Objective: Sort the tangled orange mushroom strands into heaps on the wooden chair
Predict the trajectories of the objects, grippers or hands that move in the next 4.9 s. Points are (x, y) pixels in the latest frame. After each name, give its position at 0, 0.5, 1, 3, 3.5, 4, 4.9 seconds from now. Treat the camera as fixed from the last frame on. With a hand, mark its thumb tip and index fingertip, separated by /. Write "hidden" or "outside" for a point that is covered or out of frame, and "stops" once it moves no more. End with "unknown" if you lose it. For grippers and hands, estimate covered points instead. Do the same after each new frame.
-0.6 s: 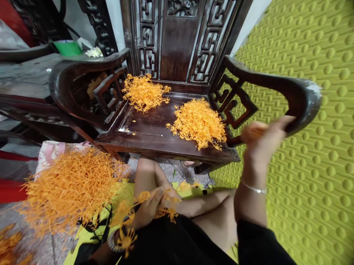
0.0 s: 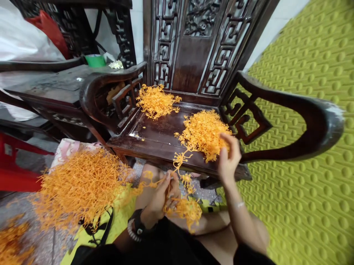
bunch of orange branching strands: (180, 193) (179, 205) (182, 215) (180, 213) (176, 190) (175, 203) (186, 218)
left hand: (170, 172)/(175, 181) (186, 188)/(180, 202) (194, 200)/(188, 217) (189, 201)/(190, 223) (185, 184)/(193, 205) (189, 200)/(187, 207) (189, 202)/(180, 219)
right hand: (219, 148)/(219, 134) (213, 160)/(204, 184) (258, 175)/(227, 196) (301, 170)/(269, 182) (223, 121)/(228, 122) (172, 184)/(165, 167) (237, 182)/(208, 191)

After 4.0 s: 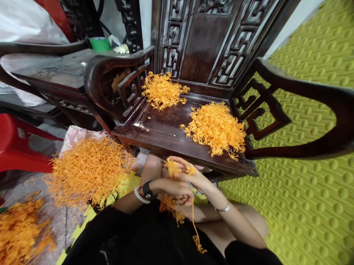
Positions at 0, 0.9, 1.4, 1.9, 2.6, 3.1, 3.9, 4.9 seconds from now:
bunch of orange branching strands: (178, 193) (190, 209) (197, 222) (185, 211) (181, 182) (185, 183) (176, 181) (180, 190)
left hand: (192, 192)/(190, 198) (193, 194)/(183, 208) (201, 214)/(182, 229) (189, 200)/(183, 217) (183, 184)/(171, 194) (190, 183)/(180, 197) (179, 190)/(175, 204) (185, 185)/(177, 196)
right hand: (177, 175)/(170, 158) (247, 178)/(213, 184) (338, 233)/(252, 215) unknown

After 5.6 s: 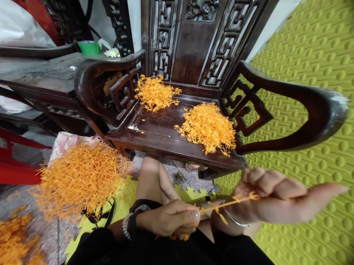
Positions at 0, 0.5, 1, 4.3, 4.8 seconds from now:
bunch of orange branching strands: (199, 213) (152, 192) (154, 164) (162, 184) (163, 183)
left hand: (200, 215)/(184, 225) (156, 175)/(148, 190) (155, 151)/(160, 155) (163, 167)/(168, 163) (152, 162)/(152, 179)
right hand: (344, 187)/(278, 202) (316, 107)/(270, 121) (205, 122)/(214, 111) (182, 188)/(176, 171) (183, 181)/(182, 183)

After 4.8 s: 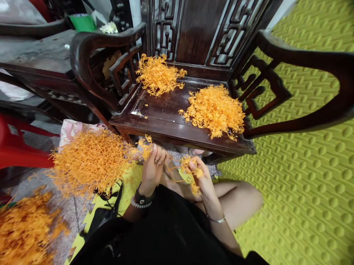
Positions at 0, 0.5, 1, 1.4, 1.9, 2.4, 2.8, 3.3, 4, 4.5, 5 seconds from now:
bunch of orange branching strands: (169, 166) (153, 177) (165, 165) (160, 175) (160, 185) (142, 188) (161, 170) (175, 167) (177, 174) (184, 173) (139, 164)
left hand: (158, 145)/(158, 162) (132, 145)/(139, 164) (156, 148)/(164, 160) (151, 147)/(157, 162) (146, 164)/(151, 180) (69, 172)/(108, 178) (121, 146)/(142, 162) (159, 151)/(168, 169) (181, 166)/(177, 186) (173, 170)/(172, 193) (117, 152)/(126, 173)
right hand: (189, 164)/(188, 166) (282, 174)/(285, 169) (179, 164)/(182, 147) (169, 165)/(171, 176) (189, 171)/(195, 190) (256, 180)/(235, 189) (184, 170)/(182, 174) (199, 150)/(189, 157) (244, 140)/(229, 158) (310, 118)/(271, 149) (329, 81)/(296, 114)

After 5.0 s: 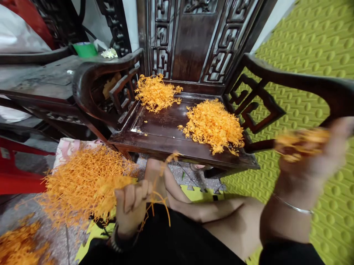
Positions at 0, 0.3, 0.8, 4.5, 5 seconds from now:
bunch of orange branching strands: (141, 195) (158, 173) (160, 168) hidden hidden
left hand: (117, 186)/(127, 206) (145, 157)/(149, 179) (151, 148)/(155, 160) unknown
right hand: (318, 106)/(293, 134) (230, 104)/(231, 117) (213, 117)/(215, 113) (229, 135)/(222, 134) (220, 111)/(224, 110)

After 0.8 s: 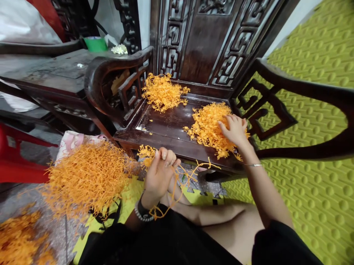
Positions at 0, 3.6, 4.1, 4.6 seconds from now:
right hand: (220, 122)/(221, 117) (238, 142)/(230, 140) (229, 116)/(232, 115) (165, 91)/(169, 90)

